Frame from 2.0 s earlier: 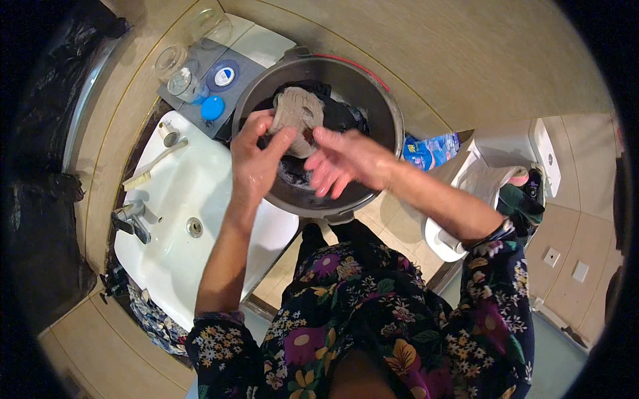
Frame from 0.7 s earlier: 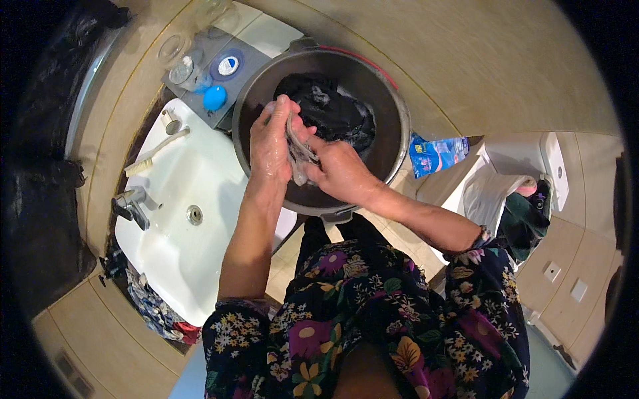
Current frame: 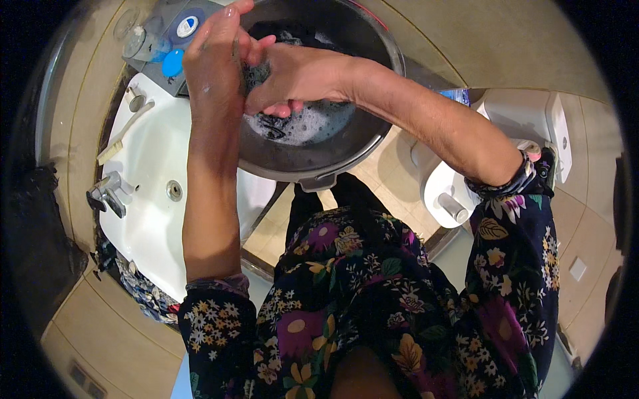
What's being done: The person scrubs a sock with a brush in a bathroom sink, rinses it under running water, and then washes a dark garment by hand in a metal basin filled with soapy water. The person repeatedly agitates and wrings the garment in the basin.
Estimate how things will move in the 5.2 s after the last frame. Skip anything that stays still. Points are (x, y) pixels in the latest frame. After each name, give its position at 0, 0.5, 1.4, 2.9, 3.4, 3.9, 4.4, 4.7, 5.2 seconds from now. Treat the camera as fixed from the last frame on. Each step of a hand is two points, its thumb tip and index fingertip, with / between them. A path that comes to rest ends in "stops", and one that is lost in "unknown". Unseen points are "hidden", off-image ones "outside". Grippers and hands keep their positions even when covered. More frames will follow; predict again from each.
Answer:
beige and gray sock: (256, 74) (252, 66) hidden (200, 167) (195, 181) (171, 201) (158, 195) stops
wet black garment: (295, 42) (295, 42) (295, 42) (295, 42) (244, 85) (260, 81) (262, 86) (297, 74) (275, 92)
round gray wash basin with red handle grip: (312, 88) (312, 88) (312, 88) (312, 88) (312, 88) (312, 88) (312, 88) (297, 82) (295, 82)
left hand: (236, 9)/(258, 11) (230, 19)/(258, 19) outside (160, 153)/(170, 149) (177, 191)/(178, 185) (161, 210)/(157, 210) (209, 95)/(188, 76) (216, 94)/(200, 66) (211, 90)/(196, 64)
right hand: (248, 112)/(261, 98) (248, 112)/(261, 107) (235, 93)/(243, 94) (267, 44)/(287, 11) (279, 69)/(280, 34) (292, 48)/(292, 37) (289, 140)/(291, 127) (279, 118)/(280, 113) (271, 47)/(294, 40)

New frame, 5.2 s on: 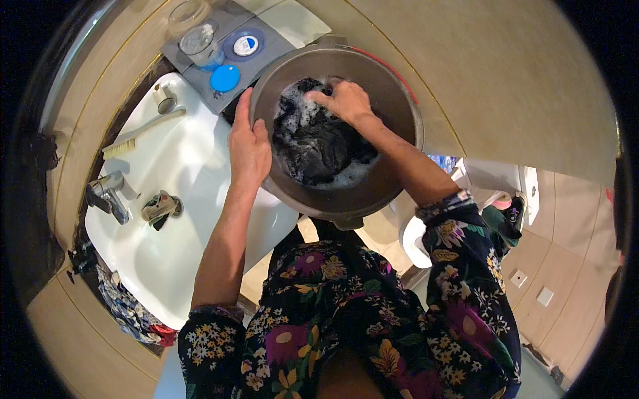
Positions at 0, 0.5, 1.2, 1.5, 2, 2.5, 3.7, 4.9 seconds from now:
wet black garment: (319, 138) (311, 153) (316, 139) (311, 147) (343, 143) (326, 142) (316, 136) (326, 145)
right hand: (309, 91)/(326, 87) (326, 177)/(311, 149) (297, 98)/(303, 89) (344, 156)/(324, 137) (298, 158)/(295, 150) (345, 110)/(335, 91) (316, 97)/(338, 81) (294, 135)/(290, 126)

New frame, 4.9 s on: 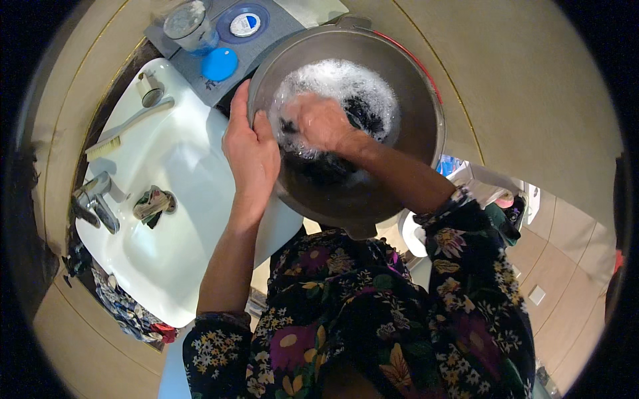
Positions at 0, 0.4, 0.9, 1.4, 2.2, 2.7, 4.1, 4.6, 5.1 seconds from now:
wet black garment: (334, 138) (328, 131) (331, 141) (325, 146) (340, 119) (324, 125) (320, 122) (333, 128) (328, 118)
right hand: (298, 124)/(294, 114) (359, 136)/(357, 109) (309, 160)/(302, 127) (290, 103)/(295, 88) (319, 179)/(314, 161) (319, 73)/(333, 74) (313, 86)/(316, 80) (337, 182)/(321, 139) (305, 99)/(312, 100)

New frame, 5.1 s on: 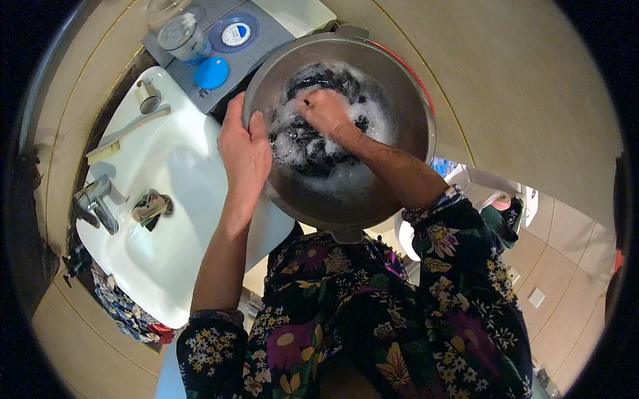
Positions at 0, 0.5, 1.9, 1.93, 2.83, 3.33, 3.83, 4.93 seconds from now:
wet black garment: (319, 125) (320, 124) (327, 125) (328, 125) (312, 127) (317, 127) (328, 152) (331, 132)
right hand: (297, 107)/(304, 107) (311, 80)/(334, 81) (347, 113)/(352, 96) (357, 128)/(361, 106) (304, 85)/(309, 87) (320, 190)/(299, 165) (277, 139)/(284, 130) (333, 191)/(304, 183)

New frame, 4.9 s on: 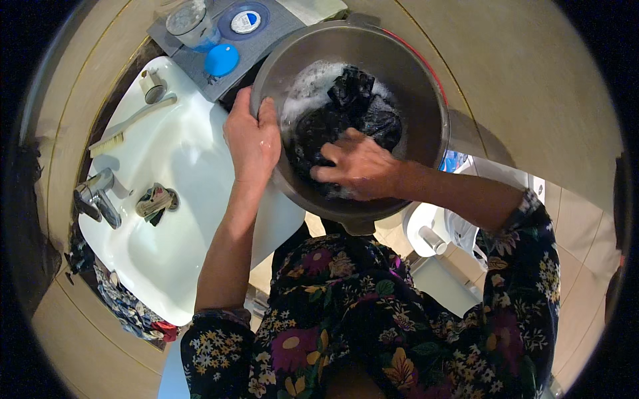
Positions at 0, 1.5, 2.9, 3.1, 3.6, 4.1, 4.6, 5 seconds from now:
wet black garment: (344, 122) (338, 63) (386, 108) (384, 106) (353, 103) (325, 147) (311, 145) (414, 74)
round gray wash basin with red handle grip: (349, 121) (363, 126) stops
left hand: (268, 100)/(265, 90) (227, 29)/(255, 2) (298, 72)/(293, 40) (336, 75)/(313, 34) (225, 83)/(246, 48) (208, 147)/(226, 112) (219, 143)/(238, 101) (214, 6)/(222, 5)
right hand: (346, 182)/(317, 173) (463, 127)/(475, 16) (431, 139)/(421, 115) (439, 135)/(419, 108) (403, 134)/(408, 115) (404, 161)/(401, 140) (388, 118)/(366, 87) (490, 106)/(493, 71)

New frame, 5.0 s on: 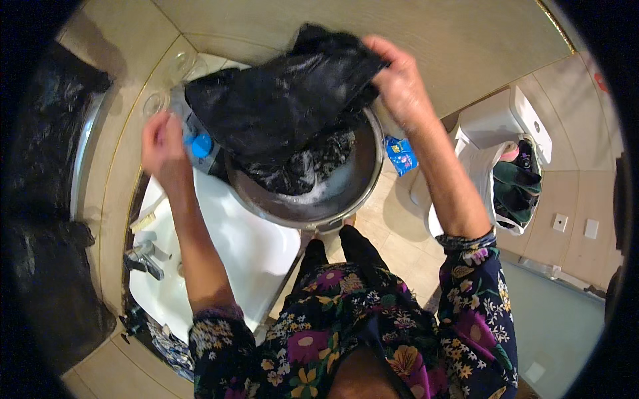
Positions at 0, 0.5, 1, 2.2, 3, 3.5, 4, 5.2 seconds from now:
wet black garment: (285, 105) (260, 161) (270, 142) (264, 143) (274, 127) (238, 140) (263, 156) (273, 134)
left hand: (169, 126)/(175, 121) (233, 162)/(271, 148) (247, 154)/(261, 141) (236, 155)/(259, 141) (249, 144)/(277, 144) (197, 171)/(246, 153) (252, 147)/(268, 136) (236, 143)/(247, 127)
right hand: (360, 82)/(342, 56) (253, 240)/(248, 229) (252, 191)/(257, 175) (254, 207)/(242, 186) (306, 93)/(314, 80) (263, 159)/(265, 121) (255, 154)/(262, 137) (314, 112)/(313, 96)

